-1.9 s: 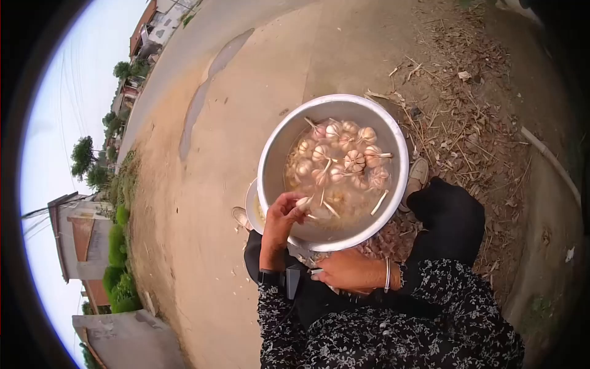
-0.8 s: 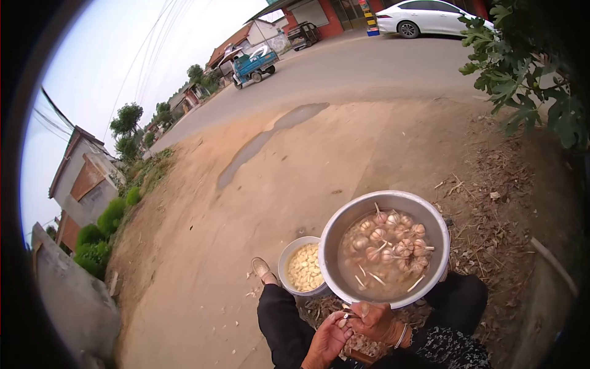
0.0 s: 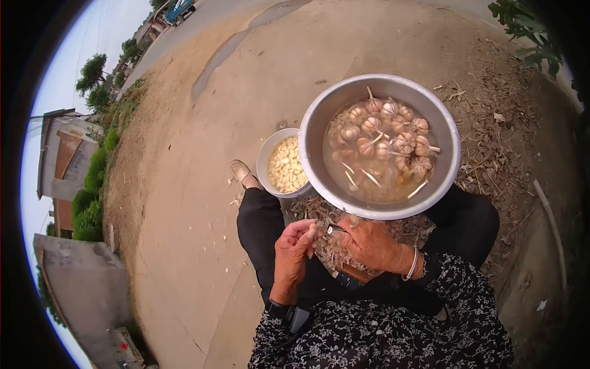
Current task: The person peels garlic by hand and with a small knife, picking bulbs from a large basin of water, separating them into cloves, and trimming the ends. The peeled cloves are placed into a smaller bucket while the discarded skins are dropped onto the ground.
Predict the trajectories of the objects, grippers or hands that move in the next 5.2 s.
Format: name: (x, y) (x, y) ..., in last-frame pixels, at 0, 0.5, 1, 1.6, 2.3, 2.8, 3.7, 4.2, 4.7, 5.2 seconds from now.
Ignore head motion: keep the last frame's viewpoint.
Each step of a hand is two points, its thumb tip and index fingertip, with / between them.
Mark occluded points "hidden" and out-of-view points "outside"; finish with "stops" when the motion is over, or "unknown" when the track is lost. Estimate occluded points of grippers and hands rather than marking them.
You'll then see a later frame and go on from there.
small metal knife: (336, 228) (334, 232) (327, 245) (331, 239) (331, 234) (330, 239) (340, 234) (329, 241) (328, 242) (332, 235)
small piece of garlic: (313, 228) (322, 235) (320, 246) (319, 240) (318, 231) (320, 236) (311, 238) (321, 240) (321, 241) (321, 247)
left hand: (313, 229)/(313, 223) (325, 236)/(323, 229) (309, 245)/(318, 239) (313, 233)/(323, 233) (309, 230)/(312, 226) (312, 234)/(315, 230) (302, 232)/(316, 233) (314, 231)/(322, 236) (313, 233)/(323, 240) (318, 237)/(323, 240)
right hand: (336, 237)/(347, 230) (337, 239)/(349, 235) (335, 246)/(333, 248) (337, 244)/(344, 244) (337, 236)/(346, 239) (336, 244)/(341, 241) (349, 239)/(353, 240) (341, 253)/(346, 247) (345, 252)/(345, 245) (340, 244)/(342, 236)

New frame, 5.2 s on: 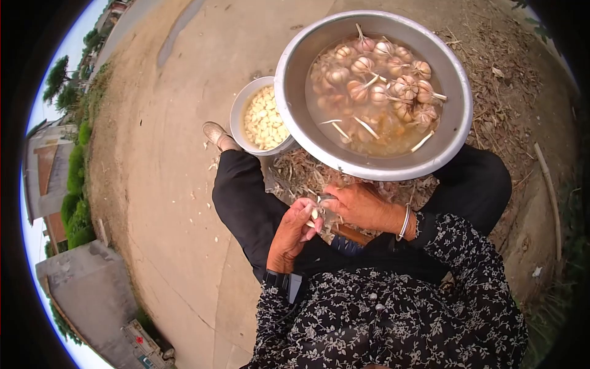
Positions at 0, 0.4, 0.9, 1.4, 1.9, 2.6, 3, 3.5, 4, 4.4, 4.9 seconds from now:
small metal knife: (325, 198) (321, 187) (317, 174) (312, 162) hidden hidden (336, 181) (342, 166) (336, 176) (331, 184) (337, 197)
small piece of garlic: (314, 214) (301, 213) (290, 198) (278, 167) (295, 178) (255, 143) hidden hidden hidden (280, 175) (288, 212)
left hand: (309, 203)/(316, 205) (295, 205)/(305, 204) (283, 190)/(300, 188) (271, 159)/(290, 158) (289, 172)/(305, 169) (246, 137)/(261, 132) (265, 166)/(267, 166) (278, 172)/(277, 171) (288, 166)/(287, 166) (281, 178)/(282, 173) (283, 207)/(288, 197)
right hand: (336, 208)/(337, 198) (331, 182)/(332, 182) (328, 182)/(326, 178) (306, 169)/(321, 172) (308, 170)/(316, 178) (327, 179)/(327, 179) (335, 194)/(337, 189) (334, 172)/(335, 172) (328, 180)/(331, 180) (323, 192)/(322, 186) (342, 204)/(344, 202)

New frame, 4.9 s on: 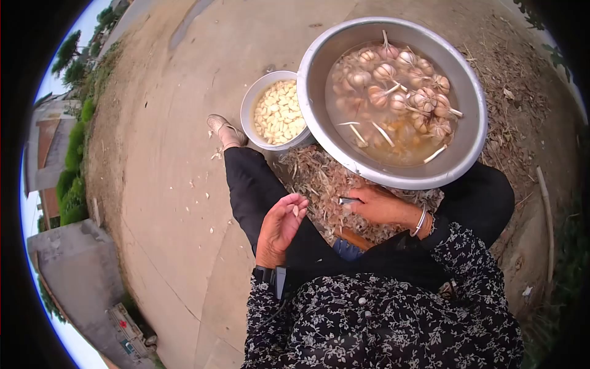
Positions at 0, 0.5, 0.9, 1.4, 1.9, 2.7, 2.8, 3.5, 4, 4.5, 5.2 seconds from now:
small metal knife: (348, 200) (338, 211) (347, 199) (343, 211) (343, 220) (340, 224) (340, 228) (344, 209) (341, 213) (336, 218) (342, 210)
small piece of garlic: (296, 210) (314, 209) (325, 207) (329, 213) (332, 222) (333, 229) (334, 230) (326, 211) (330, 213) (332, 218) (322, 210)
left hand: (292, 204)/(298, 195) (308, 203)/(313, 199) (323, 202)/(328, 198) (331, 217)/(330, 205) (332, 229)/(336, 215) (334, 229)/(341, 217) (333, 234)/(340, 223) (316, 207)/(326, 205) (320, 206)/(327, 204) (327, 207)/(340, 207) (323, 211)/(329, 201)
right hand: (353, 208)/(354, 206) (344, 222)/(351, 213) (350, 207)/(357, 207) (345, 219)/(353, 213) (349, 224)/(354, 222) (350, 229)/(357, 221) (351, 231)/(356, 224) (349, 214)/(355, 214) (349, 222)/(356, 217) (345, 219)/(345, 225) (353, 213)/(357, 209)

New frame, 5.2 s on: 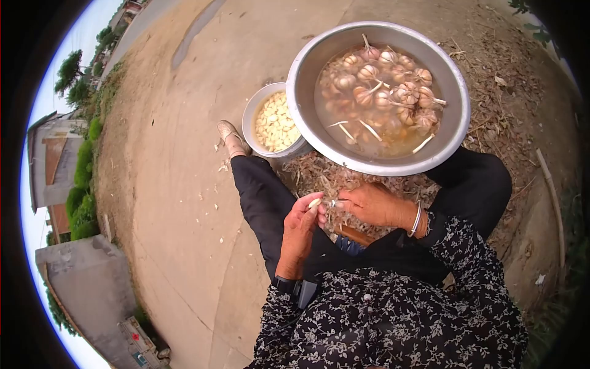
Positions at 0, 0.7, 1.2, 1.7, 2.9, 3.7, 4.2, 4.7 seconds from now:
small metal knife: (335, 203) hidden hidden (334, 198) (348, 195) (332, 165) (337, 171) (339, 174)
small piece of garlic: (314, 203) (321, 216) (326, 222) hidden hidden hidden hidden hidden
cluster of garlic cloves: hidden hidden hidden hidden (363, 114) (314, 184) (314, 192) (296, 202)
left hand: (315, 204)/(321, 195) (316, 210)/(322, 213) (322, 215)/(327, 219) (261, 139)/(250, 127) (359, 113)/(361, 105) (287, 183)/(294, 180) (321, 197)/(321, 191) (289, 197)/(297, 197)
right hand: (344, 205)/(350, 202) (349, 208)/(349, 200) (348, 210)/(347, 200) (348, 207)/(348, 211) (353, 204)/(356, 198) (323, 171)/(323, 175) (325, 185)/(324, 194) (331, 189)/(330, 185)

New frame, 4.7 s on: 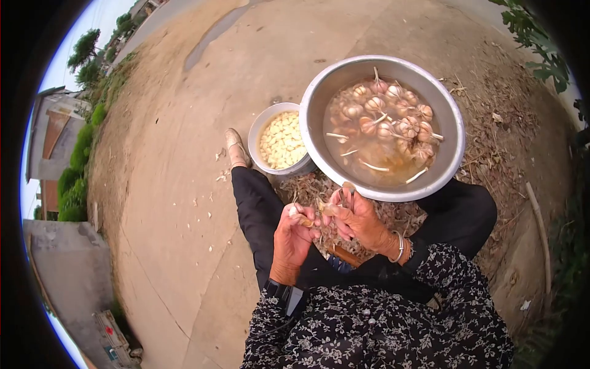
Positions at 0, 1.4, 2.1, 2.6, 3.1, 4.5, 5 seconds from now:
small metal knife: (342, 195) (328, 226) (328, 223) (334, 224) (332, 220) stops
cluster of garlic cloves: (300, 217) (306, 230) (314, 226) (309, 217) hidden (320, 215) (320, 215)
left hand: (293, 211)/(300, 212) (314, 228)/(316, 225) (319, 220)/(323, 219) (301, 208)/(313, 208) (322, 225)/(324, 216) (318, 215)/(319, 207) (315, 213)/(317, 212)
right hand: (334, 207)/(333, 204) (334, 234)/(343, 229) (333, 228)/(338, 224) (339, 228)/(348, 227) (337, 227)/(345, 220) (335, 219)/(340, 221) (339, 222)/(346, 221)

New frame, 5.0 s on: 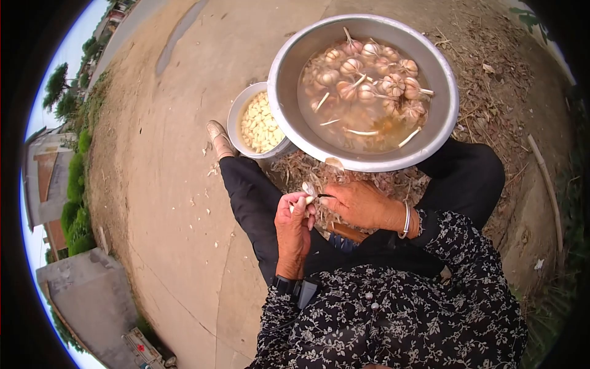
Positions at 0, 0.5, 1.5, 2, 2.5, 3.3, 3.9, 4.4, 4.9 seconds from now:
cluster of garlic cloves: (306, 197) (308, 204) (259, 163) (297, 204) (314, 215) (311, 201) (311, 200) (309, 199) (318, 206)
left hand: (300, 197)/(303, 195) (309, 202)/(312, 196) (246, 151)/(254, 149) (285, 192)/(299, 192) (299, 192)/(316, 201) (303, 195)/(307, 197) (306, 198)/(314, 195) (312, 201)/(311, 192) (321, 213)/(320, 201)
right hand: (328, 202)/(336, 199) (325, 199)/(329, 202) (340, 198)/(345, 199) (327, 204)/(337, 200) (318, 207)/(328, 199) (324, 203)/(330, 202) (325, 202)/(330, 201) (330, 201)/(338, 196) (330, 205)/(340, 198)

